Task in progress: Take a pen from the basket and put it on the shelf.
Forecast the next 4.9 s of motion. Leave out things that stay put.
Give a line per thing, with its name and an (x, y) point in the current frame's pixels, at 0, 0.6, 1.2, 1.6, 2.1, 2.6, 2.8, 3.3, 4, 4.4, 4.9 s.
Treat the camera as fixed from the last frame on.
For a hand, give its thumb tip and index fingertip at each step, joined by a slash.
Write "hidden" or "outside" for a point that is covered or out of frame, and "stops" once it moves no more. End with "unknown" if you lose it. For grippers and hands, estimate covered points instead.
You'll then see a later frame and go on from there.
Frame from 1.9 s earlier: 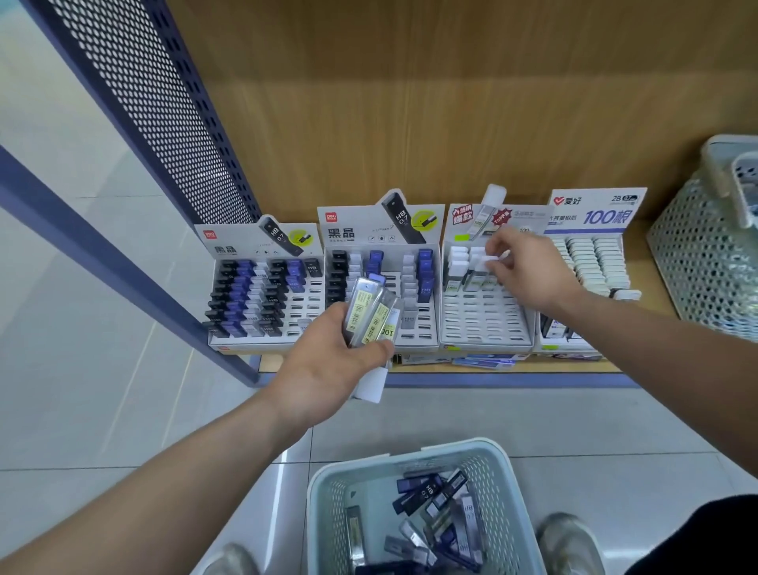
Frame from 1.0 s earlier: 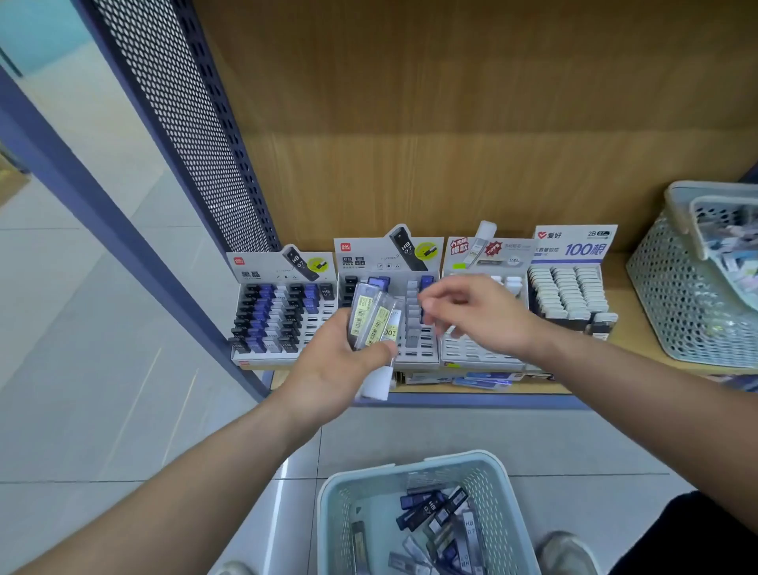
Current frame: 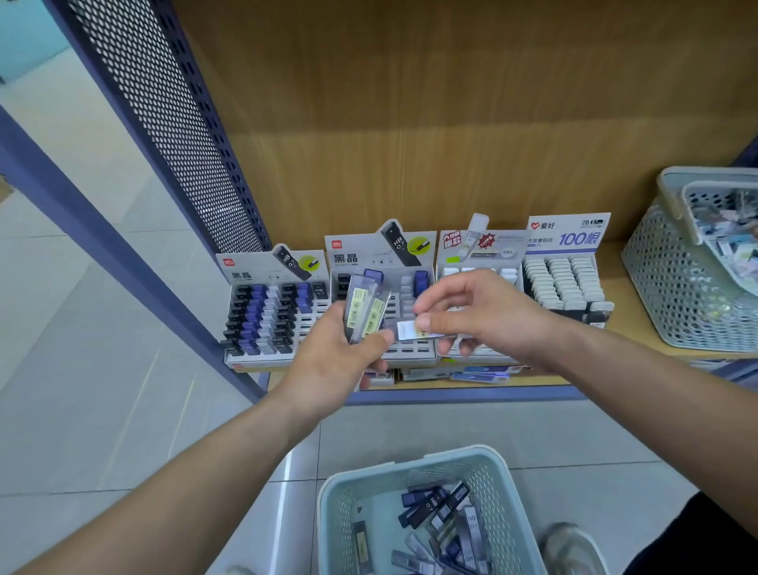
bunch of lead refill cases with yellow labels: (365, 311) (382, 324) (387, 327) (383, 327) (382, 327) (393, 323) (388, 321) (354, 300) (378, 305) (390, 330) (398, 332)
white-capped lead refill case: (426, 328) (483, 289) (492, 291) (492, 290) hidden hidden hidden hidden (508, 283) stops
white-capped lead refill case: hidden hidden hidden hidden hidden (402, 338) (400, 337) (408, 308) (430, 358) (508, 305) (510, 293)
blue lead refill case: hidden hidden hidden hidden hidden hidden hidden (368, 292) (392, 298) (404, 329) (411, 330)
left hand: (389, 328)/(381, 320) (400, 345)/(392, 337) (405, 346)/(396, 336) (403, 346)/(394, 336) (403, 345)/(394, 337) (420, 346)/(411, 334) (425, 340)/(413, 332) (383, 309)/(371, 320) (398, 330)/(396, 320) (404, 348)/(396, 345) (410, 350)/(403, 342)
right hand: (415, 322)/(415, 314) (492, 275)/(498, 269) (498, 286)/(502, 285) (499, 282)/(490, 281) (473, 290)/(471, 288) (403, 308)/(419, 296) (408, 304)/(411, 289) (438, 288)/(440, 285) (420, 359)/(399, 311) (516, 289)/(524, 287) (516, 289)/(523, 286)

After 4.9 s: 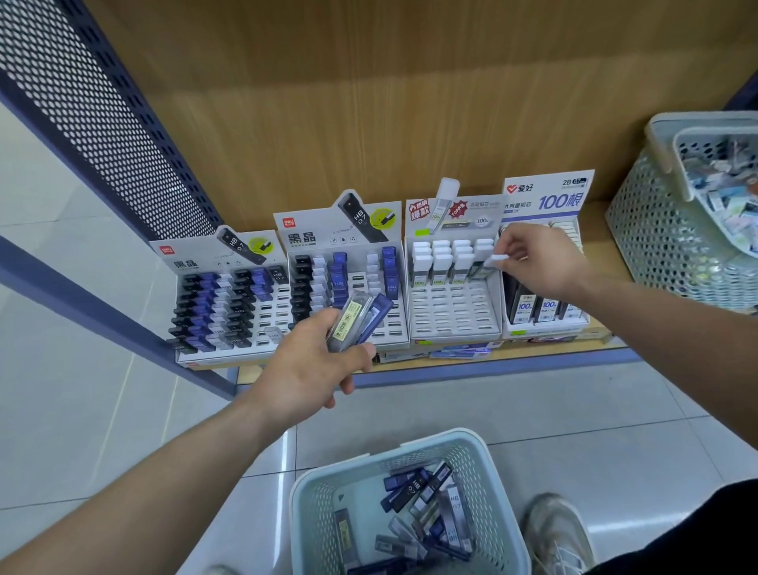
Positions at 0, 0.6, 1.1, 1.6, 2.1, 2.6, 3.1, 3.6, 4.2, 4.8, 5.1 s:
bunch of lead refill cases with yellow labels: (356, 322) (349, 322) (344, 319) (305, 303) (299, 302) (303, 306) (301, 320) (280, 313) (260, 319) (279, 321) (261, 315)
blue lead refill case: (372, 319) (364, 318) (360, 313) (359, 310) (361, 336) (393, 326) (403, 295) (395, 293) (384, 291) hidden hidden
left hand: (371, 342)/(364, 333) (363, 341)/(354, 337) (358, 339)/(352, 337) (330, 323)/(327, 319) (329, 323)/(327, 309) (327, 327)/(324, 313) (320, 338)/(317, 336) (303, 331)/(297, 329) (283, 337)/(279, 333) (305, 342)/(307, 328) (285, 334)/(286, 328)
right hand: (492, 262)/(500, 259) (494, 253)/(489, 253) (420, 274)/(417, 279) (393, 300)/(397, 289) (365, 337)/(363, 323) (378, 333)/(366, 287) (408, 288)/(414, 284) (406, 293)/(406, 288) (382, 275)/(380, 273) (324, 303)/(310, 291) (339, 314)/(348, 319)

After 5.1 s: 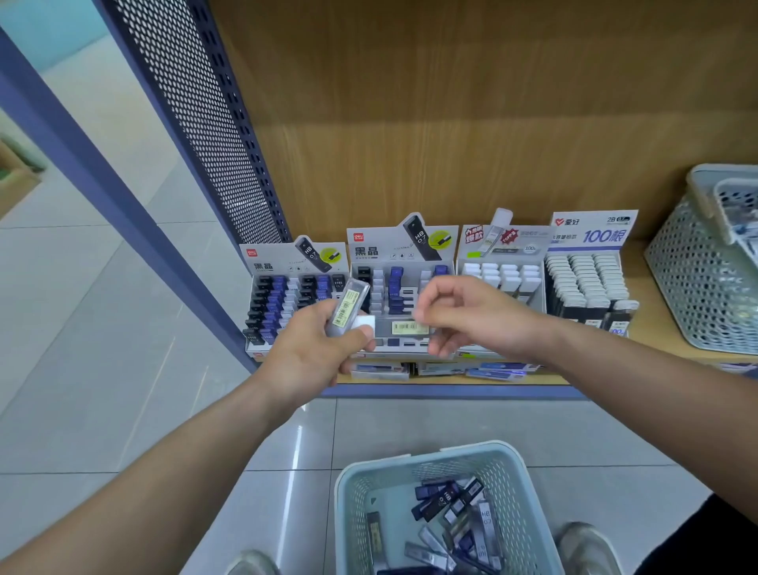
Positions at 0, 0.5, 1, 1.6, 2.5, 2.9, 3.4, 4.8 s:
bunch of lead refill cases with yellow labels: (347, 308) (379, 312) (386, 321) (386, 331) (389, 333) (393, 321) (409, 317) (492, 297)
white-capped lead refill case: (397, 328) (418, 342) (493, 315) (475, 298) (469, 296) hidden hidden (466, 294)
left hand: (366, 325)/(366, 321) (407, 330)/(402, 318) (407, 324)/(409, 318) (392, 331)/(402, 325) (384, 335)/(386, 322) (403, 323)/(393, 308) (409, 319)/(394, 270) (431, 338)/(427, 321)
right hand: (412, 313)/(419, 318) (434, 345)/(430, 337) (494, 304)/(497, 279) (486, 293)/(490, 288) (472, 280)/(467, 275) (422, 312)/(419, 311) (426, 338)/(434, 315) (512, 291)/(512, 289)

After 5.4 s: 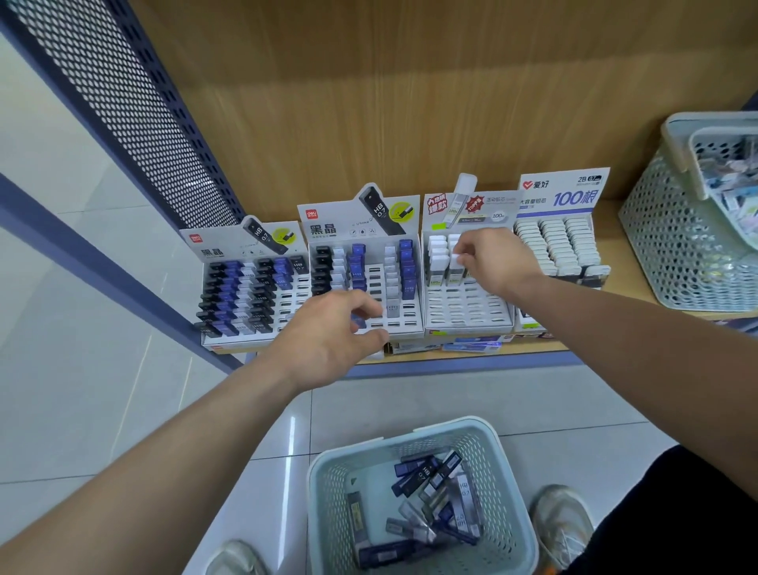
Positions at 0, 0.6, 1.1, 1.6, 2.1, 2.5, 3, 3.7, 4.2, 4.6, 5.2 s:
pale green plastic basket: (420, 503) (420, 503) (420, 503) (409, 506) (408, 506) (407, 505) (405, 507) (408, 509) (412, 518) stops
bunch of white-capped refill cases: hidden hidden hidden hidden (445, 480) (453, 484) (456, 492) (437, 498) (412, 507) (396, 509) (408, 519)
slim translucent lead refill case: hidden hidden hidden hidden hidden hidden hidden hidden hidden (410, 513) (449, 481)
left hand: (386, 330)/(381, 312) (388, 414)/(375, 384) (418, 524)/(396, 477) (443, 504)/(412, 455) (465, 508)/(426, 461) (479, 513)/(444, 477) (473, 520)/(453, 485) (454, 507)/(444, 488) (438, 507)/(423, 491) (418, 498)/(405, 487) (429, 512)/(426, 491)
right hand: (463, 253)/(459, 255) (435, 357)/(443, 340) (492, 477)/(505, 453) (491, 468)/(494, 484) (490, 466)/(494, 485) (491, 467)/(495, 486) (489, 466)/(494, 486) (489, 468)/(495, 485) (461, 488)/(457, 479) (424, 523)/(422, 510) (441, 501)/(441, 460)

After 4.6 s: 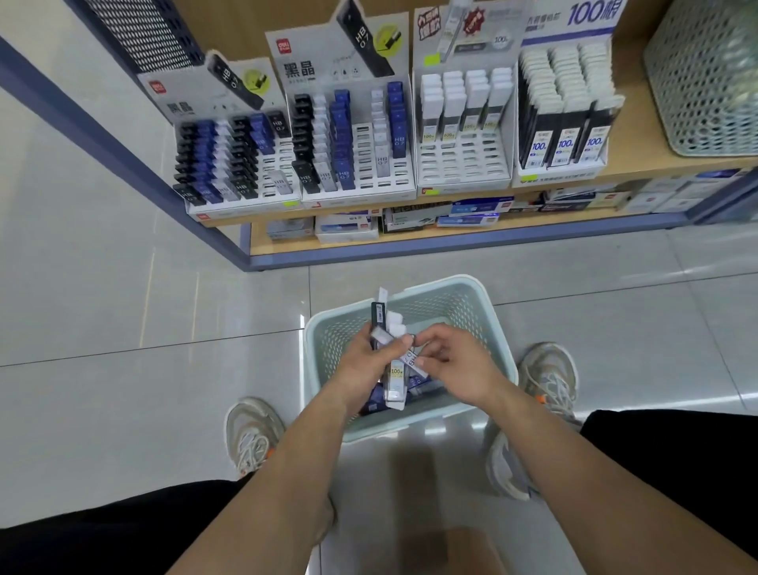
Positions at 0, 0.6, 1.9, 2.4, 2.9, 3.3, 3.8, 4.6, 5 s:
bunch of white-capped refill cases: (390, 352) (401, 360) (398, 376) (396, 359) (383, 343) (323, 267) (303, 215) (325, 176) (316, 174)
slim translucent lead refill case: (403, 353) (440, 329) (455, 319) (434, 325) (436, 311) (433, 249) (447, 197) (477, 123) (471, 117)
left hand: (409, 340)/(398, 336) (421, 353)/(417, 337) (419, 372)/(407, 348) (420, 364)/(403, 341) (410, 337)/(391, 321) (362, 266)/(340, 244) (348, 216)/(322, 190) (365, 175)/(341, 157) (358, 171)/(336, 155)
right hand: (415, 361)/(413, 348) (432, 346)/(432, 312) (427, 335)/(446, 339) (404, 346)/(419, 348) (429, 296)/(422, 313) (428, 248)/(420, 249) (479, 177)/(465, 164) (497, 119)/(493, 95) (483, 93)/(483, 77)

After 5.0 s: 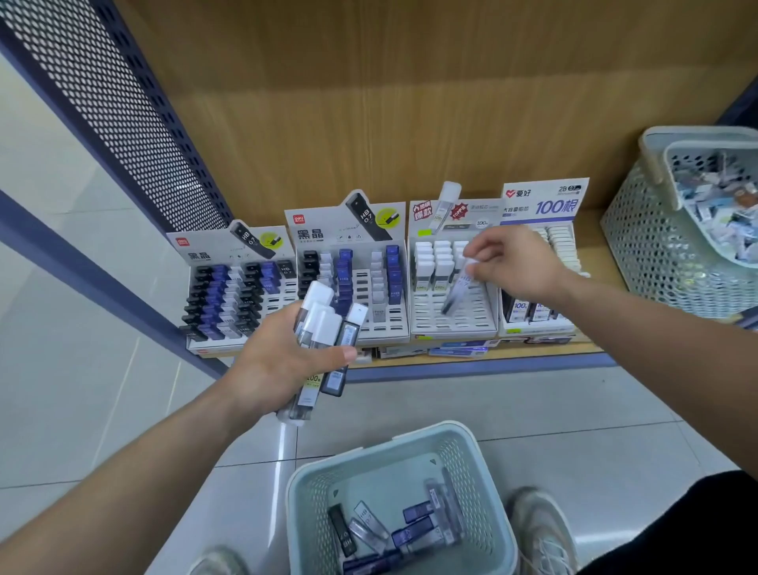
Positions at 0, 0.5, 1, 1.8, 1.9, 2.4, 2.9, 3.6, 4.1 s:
bunch of white-capped refill cases: (319, 350) (259, 358) (255, 350) (254, 353) (265, 356) (277, 371) (247, 357) (205, 316) (219, 311)
slim translucent lead refill case: (459, 287) (387, 304) (386, 319) hidden hidden hidden hidden (366, 315) (366, 315)
slim translucent lead refill case: hidden hidden (288, 321) (288, 319) (298, 320) (335, 346) (352, 299) (360, 260) (358, 260)
left hand: (358, 350)/(338, 331) (298, 356)/(281, 336) (290, 347)/(272, 326) (292, 344)/(278, 316) (304, 347)/(293, 319) (317, 363)/(303, 332) (287, 350)/(271, 325) (244, 305)/(225, 287) (254, 300)/(239, 281)
right hand: (469, 271)/(469, 260) (395, 295)/(394, 288) (397, 317)/(395, 310) (337, 297)/(330, 304) (318, 308)/(311, 313) (335, 304)/(338, 303) (361, 272)/(367, 274) (364, 251)/(364, 248) (364, 257)/(364, 257)

